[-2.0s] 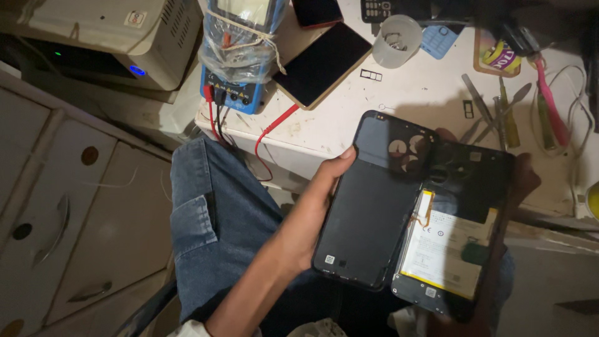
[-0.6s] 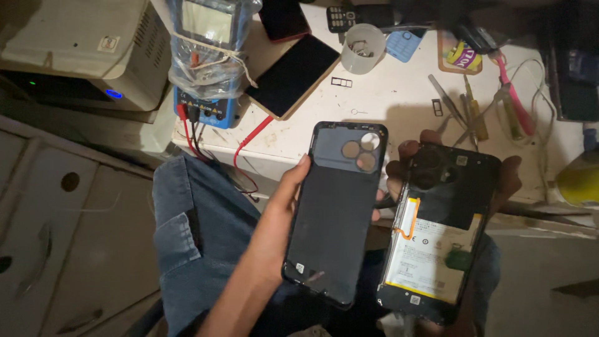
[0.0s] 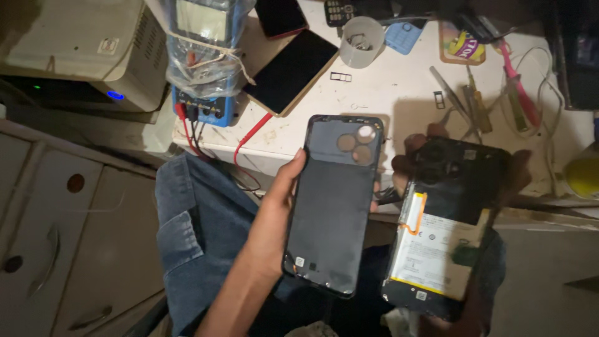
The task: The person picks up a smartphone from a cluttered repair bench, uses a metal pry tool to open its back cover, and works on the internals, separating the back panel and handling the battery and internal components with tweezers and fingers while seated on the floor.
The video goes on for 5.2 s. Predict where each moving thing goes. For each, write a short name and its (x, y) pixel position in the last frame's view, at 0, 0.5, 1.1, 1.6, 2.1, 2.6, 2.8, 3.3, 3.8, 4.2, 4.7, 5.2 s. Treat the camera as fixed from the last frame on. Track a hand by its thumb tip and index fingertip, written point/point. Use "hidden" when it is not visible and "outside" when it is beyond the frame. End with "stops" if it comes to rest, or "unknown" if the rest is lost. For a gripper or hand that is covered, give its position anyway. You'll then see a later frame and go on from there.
black phone back cover: (333, 204) (337, 198) (330, 189) (316, 191) (309, 196) (306, 197) (305, 197) (306, 186) (304, 163) (304, 78) (321, 65) (295, 56)
opened smartphone with exposed battery: (446, 227) (435, 226) (432, 228) (439, 213) (441, 193) (430, 162) (415, 133) (399, 123) stops
thin metal pry tool: (467, 109) (467, 109) (467, 109) (467, 109) (467, 109) hidden hidden hidden hidden (495, 139) (512, 157) (480, 160)
left hand: (302, 154)/(360, 159) (301, 150)/(357, 154) (291, 150)/(328, 154) (278, 153)/(316, 153) (278, 156)/(319, 159) (276, 160)/(311, 162) (275, 159)/(305, 160) (271, 152)/(312, 155) (268, 130)/(318, 137) (293, 46)/(309, 48) (341, 48)/(326, 17) (293, 29)/(300, 12)
right hand: (537, 161)/(436, 142) (543, 188)/(437, 156) (531, 194)/(431, 159) (524, 171)/(435, 140) (511, 165)/(434, 137) (482, 136)/(433, 129) (471, 107)/(431, 106) (435, 86)/(435, 93) (463, 92)/(464, 99) (464, 173)/(451, 163) (458, 190)/(446, 184) (441, 193)/(430, 183)

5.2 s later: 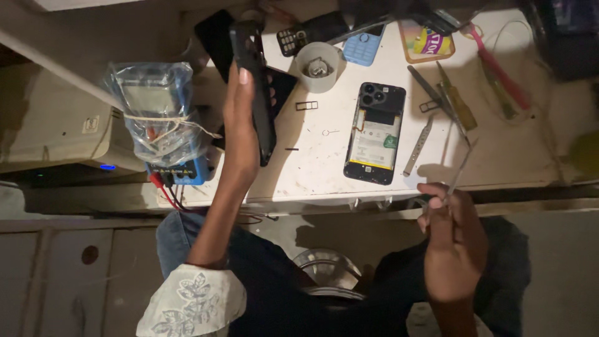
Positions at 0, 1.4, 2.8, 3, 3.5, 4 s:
black phone back cover: (256, 95) (216, 191) (236, 203) (238, 204) (244, 207) (245, 209)
thin metal pry tool: (460, 173) (340, 157) (368, 88) (394, 84) (462, 124) (482, 112)
left hand: (244, 75)/(254, 50) (180, 183)/(241, 150) (215, 200)/(249, 173) (213, 198)/(253, 173) (210, 199)/(253, 175) (209, 200)/(241, 173)
right hand: (437, 202)/(425, 192) (331, 181)/(334, 176) (370, 98)/(373, 102) (400, 107)/(393, 115) (461, 150)/(467, 140) (474, 143)/(488, 125)

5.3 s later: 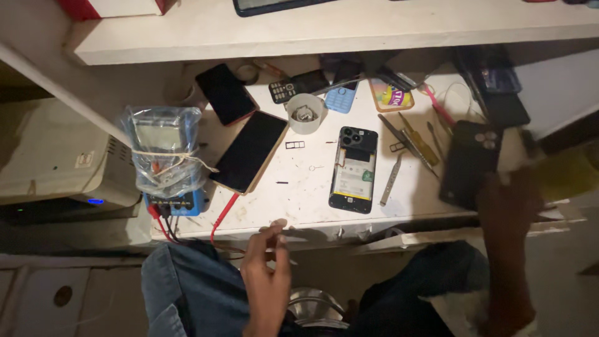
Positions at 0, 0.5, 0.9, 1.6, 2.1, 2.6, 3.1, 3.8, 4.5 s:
opened smartphone with exposed battery: (354, 169) (354, 169) (356, 166) (349, 175) (350, 176) (350, 176) (347, 175) (349, 173) (419, 187)
left hand: (280, 241)/(280, 227) (302, 248)/(301, 228) (295, 245)/(295, 228) (312, 238)/(291, 207) (328, 240)/(309, 199) (319, 221)/(299, 184) (354, 247)/(328, 206) (355, 251)/(336, 209) (372, 195)/(331, 162)
right hand: (488, 174)/(515, 169) (328, 195)/(360, 166) (331, 192)/(365, 161) (328, 206)/(363, 181) (329, 204)/(362, 181) (328, 205)/(363, 181) (349, 188)/(365, 178) (330, 181)/(364, 171) (399, 210)/(417, 212)

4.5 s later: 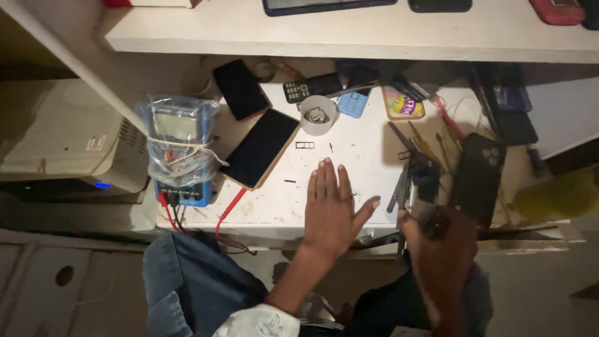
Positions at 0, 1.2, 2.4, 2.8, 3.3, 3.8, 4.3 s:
opened smartphone with exposed battery: (424, 197) (374, 200) (368, 192) (361, 190) (358, 183) stops
left hand: (376, 200)/(337, 165) (352, 189)/(344, 149) (303, 144)/(303, 125) (299, 210)/(291, 202) (338, 239)/(328, 207) (321, 241)/(293, 205) (332, 228)/(295, 185)
right hand: (402, 217)/(419, 221) (354, 221)/(393, 201) (348, 206)/(389, 191) (338, 199)/(384, 183) (333, 192)/(377, 182) stops

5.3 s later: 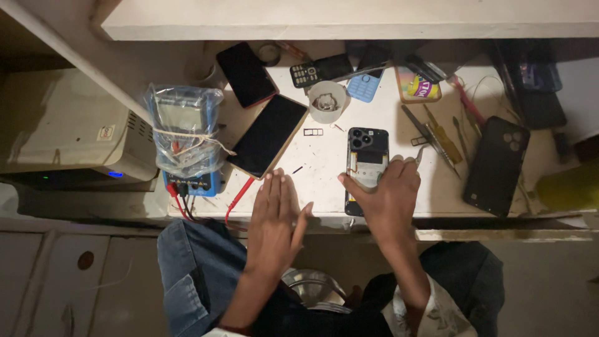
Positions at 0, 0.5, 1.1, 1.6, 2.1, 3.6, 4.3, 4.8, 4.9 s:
slim silver screwdriver: (443, 152) (443, 152) (443, 152) (443, 152) hidden hidden hidden (441, 126) (434, 115)
left hand: (307, 209)/(280, 176) (294, 181)/(288, 164) (292, 175)/(288, 166) (299, 187)/(285, 175) (352, 230)/(338, 190) (358, 233)/(337, 197) (359, 229)/(342, 181) (383, 209)/(366, 156) (387, 204)/(366, 155)
right hand: (340, 180)/(385, 171) (337, 179)/(388, 165) (371, 170)/(400, 161) (439, 185)/(442, 178) (429, 147)/(427, 138) (370, 164)/(381, 144) (438, 166)/(441, 161) (430, 150)/(441, 106) (425, 141)/(441, 98)

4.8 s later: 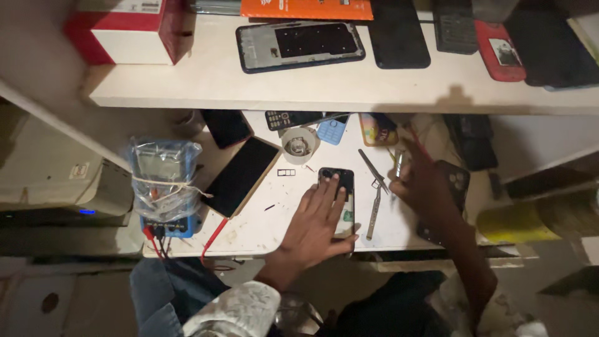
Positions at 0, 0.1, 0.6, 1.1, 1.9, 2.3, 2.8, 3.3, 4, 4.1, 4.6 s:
slim silver screwdriver: (399, 167) (392, 160) (363, 152) (360, 151) (357, 152) (359, 155) (361, 156) (360, 160) stops
right hand: (393, 184)/(400, 145) (388, 176)/(399, 139) (358, 162)/(371, 146) (355, 160)/(361, 128) (357, 158)/(358, 148) (350, 164)/(355, 152) (366, 158)/(367, 148) (360, 164)/(366, 160) (365, 179)/(354, 175) (363, 172)/(356, 158) (357, 161)/(359, 156)

